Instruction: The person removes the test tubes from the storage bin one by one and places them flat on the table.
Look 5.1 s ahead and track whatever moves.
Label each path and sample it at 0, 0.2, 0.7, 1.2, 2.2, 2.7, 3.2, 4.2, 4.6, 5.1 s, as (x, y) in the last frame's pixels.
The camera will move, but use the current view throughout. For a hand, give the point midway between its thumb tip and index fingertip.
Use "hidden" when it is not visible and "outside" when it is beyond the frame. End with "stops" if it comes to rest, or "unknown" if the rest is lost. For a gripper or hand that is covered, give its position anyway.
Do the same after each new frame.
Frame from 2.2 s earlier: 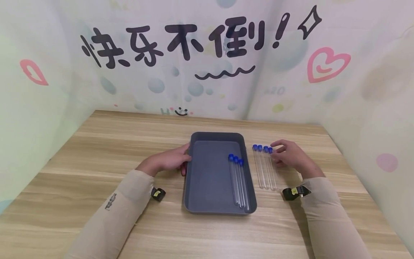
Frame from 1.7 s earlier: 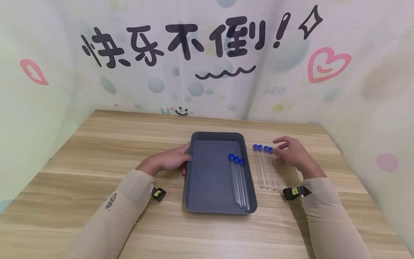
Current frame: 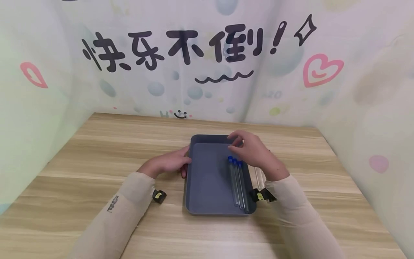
clear test tube with blue cap: (233, 182) (233, 182) (233, 182) (229, 183) (220, 182) (221, 182) (221, 183) (220, 179) (222, 175) (225, 171)
right hand: (227, 144) (221, 144) (221, 146) (218, 148) (213, 157) (213, 162) (213, 164) (214, 156) (215, 152) (218, 148)

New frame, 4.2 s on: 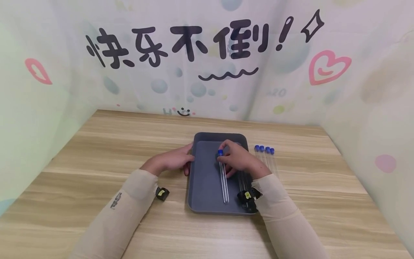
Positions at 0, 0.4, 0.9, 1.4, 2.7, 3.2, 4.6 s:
clear test tube with blue cap: (223, 178) (225, 174) (228, 169) (234, 166) (267, 169) (272, 167) (284, 169)
right hand: (217, 155) (218, 151) (221, 146) (226, 143) (259, 147) (265, 145) (278, 147)

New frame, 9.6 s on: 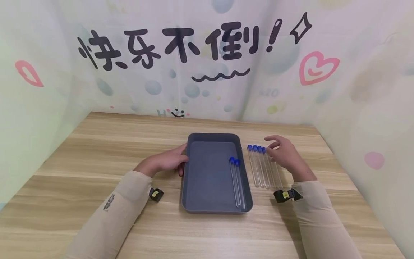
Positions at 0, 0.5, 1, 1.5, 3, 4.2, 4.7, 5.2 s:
right hand: (265, 143) (255, 141) (239, 141) (227, 141) (224, 146) (215, 156) (216, 160) (216, 163)

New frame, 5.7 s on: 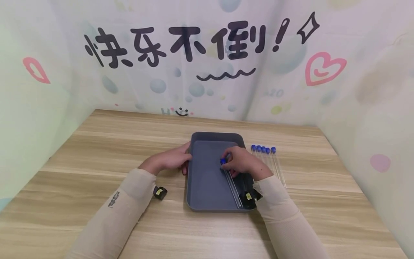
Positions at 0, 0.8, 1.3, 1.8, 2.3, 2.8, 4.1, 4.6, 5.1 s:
clear test tube with blue cap: (232, 183) (229, 184) (229, 181) (229, 177) (233, 173) (237, 166) (263, 167) (267, 168) (275, 165)
right hand: (221, 164) (222, 163) (222, 158) (223, 155) (225, 148) (231, 143) (257, 144) (262, 145) (267, 143)

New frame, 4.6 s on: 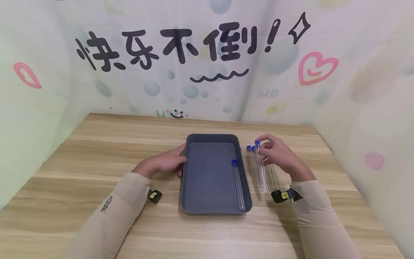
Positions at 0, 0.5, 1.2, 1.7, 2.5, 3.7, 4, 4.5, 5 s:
clear test tube with blue cap: (262, 168) (269, 165) (279, 164) (280, 167) (278, 169) (277, 171) (277, 171) (277, 171) hidden
right hand: (257, 146) (262, 143) (271, 142) (273, 145) (272, 151) (272, 151) (273, 149) (266, 141) (248, 142)

